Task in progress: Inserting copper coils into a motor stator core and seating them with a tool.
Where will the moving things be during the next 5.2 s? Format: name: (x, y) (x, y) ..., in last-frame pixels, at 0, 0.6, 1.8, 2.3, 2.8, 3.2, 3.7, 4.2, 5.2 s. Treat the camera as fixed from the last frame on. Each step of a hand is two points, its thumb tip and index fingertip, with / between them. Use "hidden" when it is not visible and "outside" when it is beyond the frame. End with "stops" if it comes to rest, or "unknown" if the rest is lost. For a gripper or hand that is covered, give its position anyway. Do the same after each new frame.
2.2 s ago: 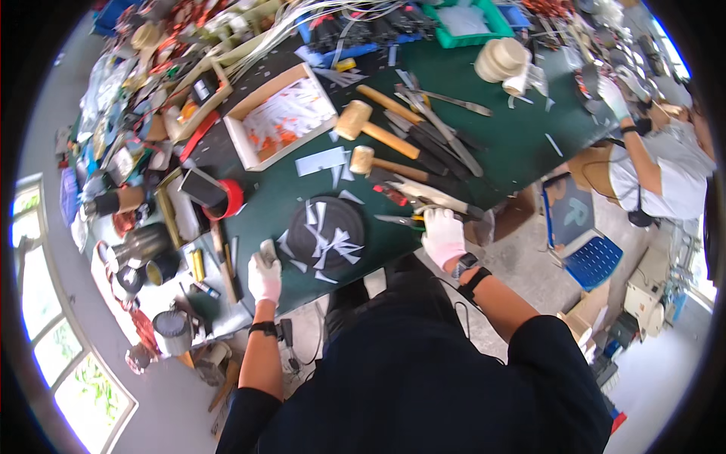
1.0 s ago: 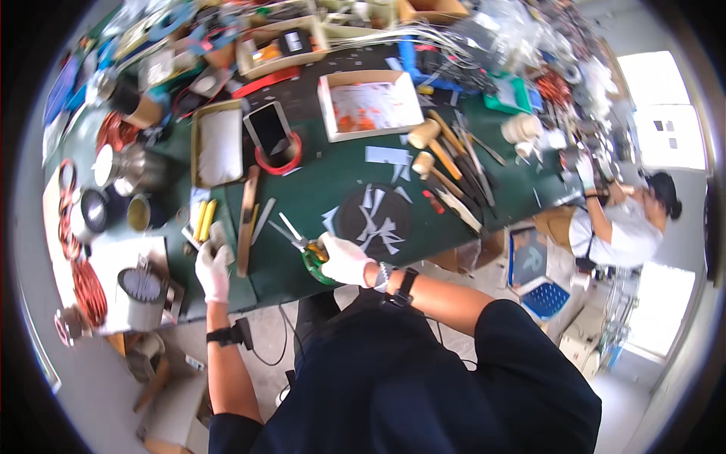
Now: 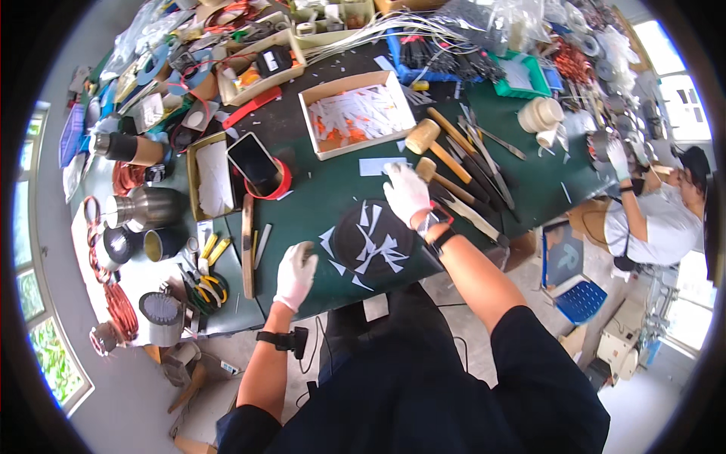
white insulation paper strips: (380, 167) (255, 204) hidden hidden hidden hidden hidden hidden hidden
small wooden mallet and long hand tools: (459, 199) (459, 199) (446, 198) (276, 259) (197, 267) stops
black round disc: (373, 237) (373, 237) (373, 237) (373, 237) (373, 237) (367, 238) (331, 224) (188, 193) (205, 170)
left hand: (312, 256)/(310, 245) (289, 287)/(284, 277) (300, 252)/(297, 244) (306, 285)/(303, 278) (243, 311)/(242, 302) (334, 247)/(325, 236) (319, 250)/(312, 244) (182, 214)/(183, 210) (355, 243)/(350, 217)
right hand: (389, 181)/(391, 174) (265, 216)/(275, 210) (455, 230)/(466, 217) (293, 283)/(299, 261) (252, 287)/(249, 271) (397, 235)/(409, 222) (407, 248)/(406, 242) (427, 228)/(430, 218) (392, 229)/(396, 205)

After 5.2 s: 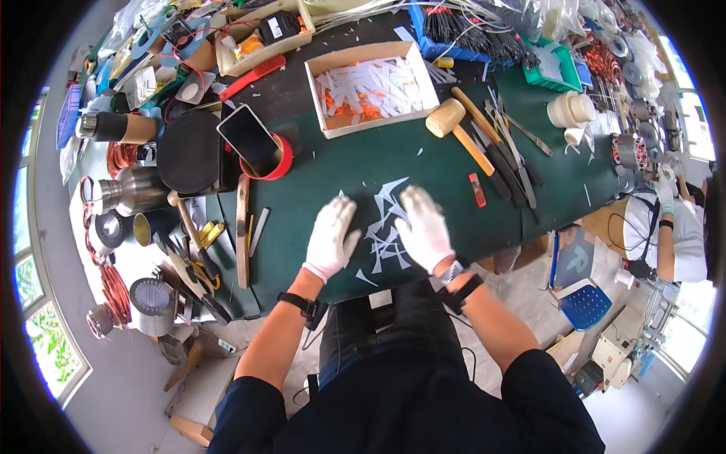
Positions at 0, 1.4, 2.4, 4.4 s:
white paper scraps: (386, 227) (560, 241) hidden hidden
small red packet: (478, 190) (478, 190) (475, 165) hidden
steel stator core on a stand: (154, 305) (154, 305) (154, 305) (177, 299)
left hand: (357, 234)/(353, 204) (549, 265)/(560, 250) (393, 220)/(399, 211) (173, 299)/(172, 286)
right hand: (399, 220)/(405, 193) (556, 268)/(544, 256) (463, 187)/(469, 171) (183, 272)/(185, 270)

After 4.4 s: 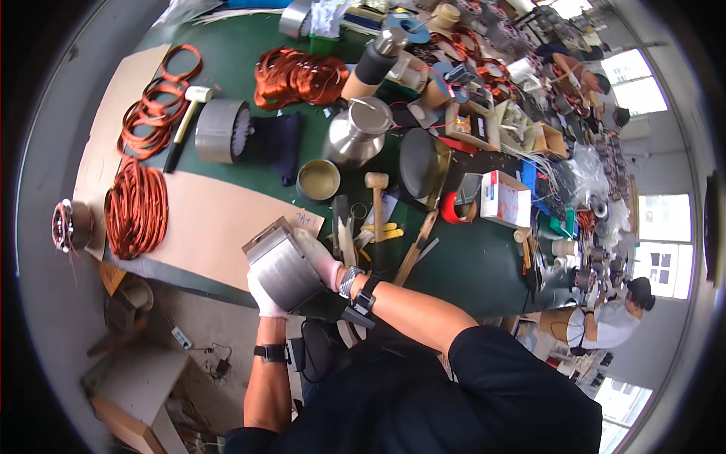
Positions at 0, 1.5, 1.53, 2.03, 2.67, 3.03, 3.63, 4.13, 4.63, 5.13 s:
steel stator core on a stand: (284, 267) (472, 281) (473, 281) (505, 283) stops
left hand: (259, 263)/(272, 248) (453, 264)/(457, 261) (454, 264)/(457, 262) (529, 308)/(540, 292) (485, 229)/(478, 213) (428, 229)/(412, 212) (319, 379)/(317, 380) (262, 397)/(263, 395) (231, 393)/(232, 389) (141, 256)/(132, 240)
right hand: (293, 241)/(284, 239) (492, 269)/(478, 264) (493, 270)/(479, 264) (537, 320)/(533, 319) (551, 315)/(549, 310) (532, 321)/(530, 317) (486, 322)/(483, 317) (346, 374)/(344, 361) (245, 335)/(252, 324) (182, 208)/(196, 199)

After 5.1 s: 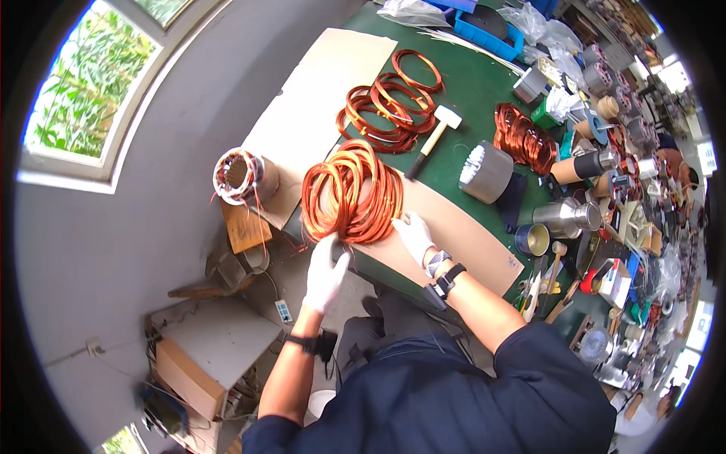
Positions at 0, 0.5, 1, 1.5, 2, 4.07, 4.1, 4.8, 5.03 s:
copper coil bundle: hidden hidden hidden (391, 221) (412, 243) (558, 390) (560, 388) (585, 333) (602, 337)
copper coil bundle: hidden hidden hidden hidden (358, 224) (559, 328) stops
copper coil bundle: (352, 195) (361, 192) (357, 200) (355, 212) (346, 214) (570, 326) (570, 325) (566, 328) (567, 330)
left hand: (346, 256)/(333, 235) (381, 219)/(368, 211) (377, 204)/(383, 208) (361, 235)/(367, 240) (350, 223)/(357, 223) (568, 330)/(568, 329) (568, 330)/(568, 329) (564, 342)/(562, 338) (565, 345)/(564, 338)
right hand: (394, 220)/(402, 214) (394, 202)/(406, 209) (392, 201)/(390, 201) (375, 243)/(376, 228) (418, 249)/(410, 248) (569, 392)/(564, 395) (572, 390)/(567, 393) (600, 328)/(601, 320) (612, 354)/(610, 351)

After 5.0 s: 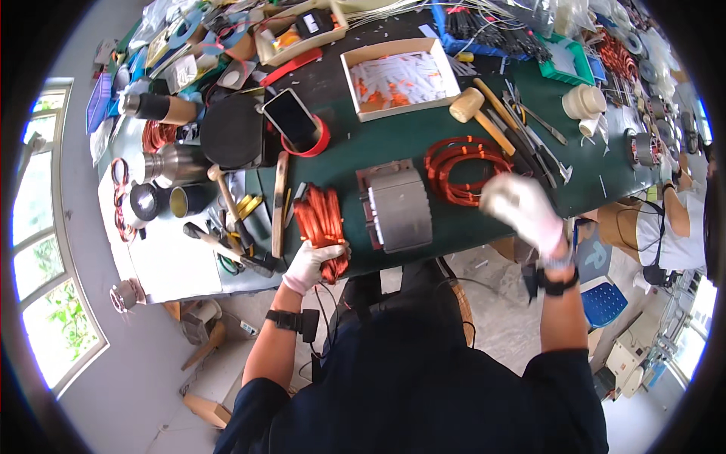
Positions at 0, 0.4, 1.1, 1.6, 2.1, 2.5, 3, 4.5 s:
copper coil bundle: (331, 230) (338, 229) (340, 231) (319, 144) (444, 86) (401, 141) (400, 118) (400, 118)
copper coil bundle: (318, 232) (307, 235) (225, 267) (170, 278) (219, 280) (296, 258) (309, 240) (311, 210)
cardboard box of white and orange strips: (399, 78) (399, 78) (399, 78) (399, 78) (399, 78) (399, 78) (400, 48) (402, 56)
left hand: (339, 250)/(341, 238) (325, 245)/(332, 232) (238, 258)/(245, 252) (173, 259)/(178, 255) (217, 276)/(228, 274) (299, 263)/(310, 266) (304, 246)/(316, 247) (314, 222)/(315, 222)
right hand: (487, 203)/(483, 197) (333, 269)/(336, 244) (343, 253)/(338, 255) (342, 153)/(328, 165) (475, 124)/(473, 144) (413, 138)/(419, 147) (396, 98)/(385, 74) (460, 286)/(454, 286)

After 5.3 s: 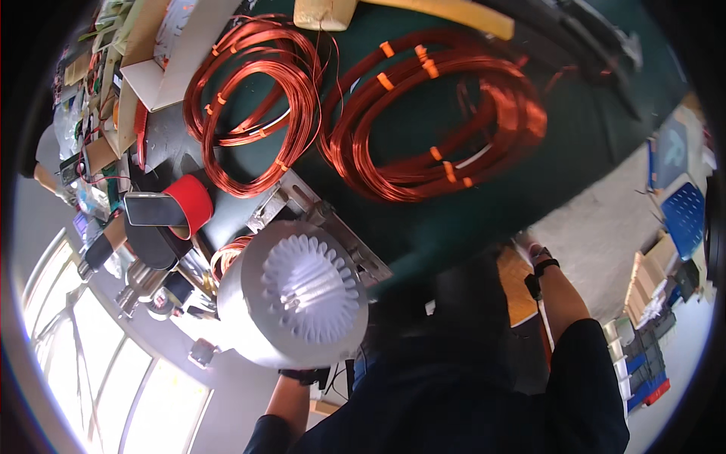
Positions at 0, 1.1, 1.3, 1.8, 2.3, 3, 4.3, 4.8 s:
copper coil bundle: (229, 259) (229, 259) (229, 259) (229, 259) (229, 259) (229, 259) (229, 259) (219, 223)
wooden stool: (516, 284) (508, 257) hidden hidden hidden hidden hidden hidden
left hand: (297, 321)/(282, 307) (348, 279)/(336, 258) (309, 286)/(296, 273) (302, 291)/(298, 285) (300, 300)/(293, 294) (284, 300)/(276, 295) (270, 319)/(263, 317) (277, 289)/(274, 288)
right hand: (484, 233)/(485, 229) (476, 156)/(474, 154) (523, 129)/(512, 126) (601, 101)/(603, 101) unknown

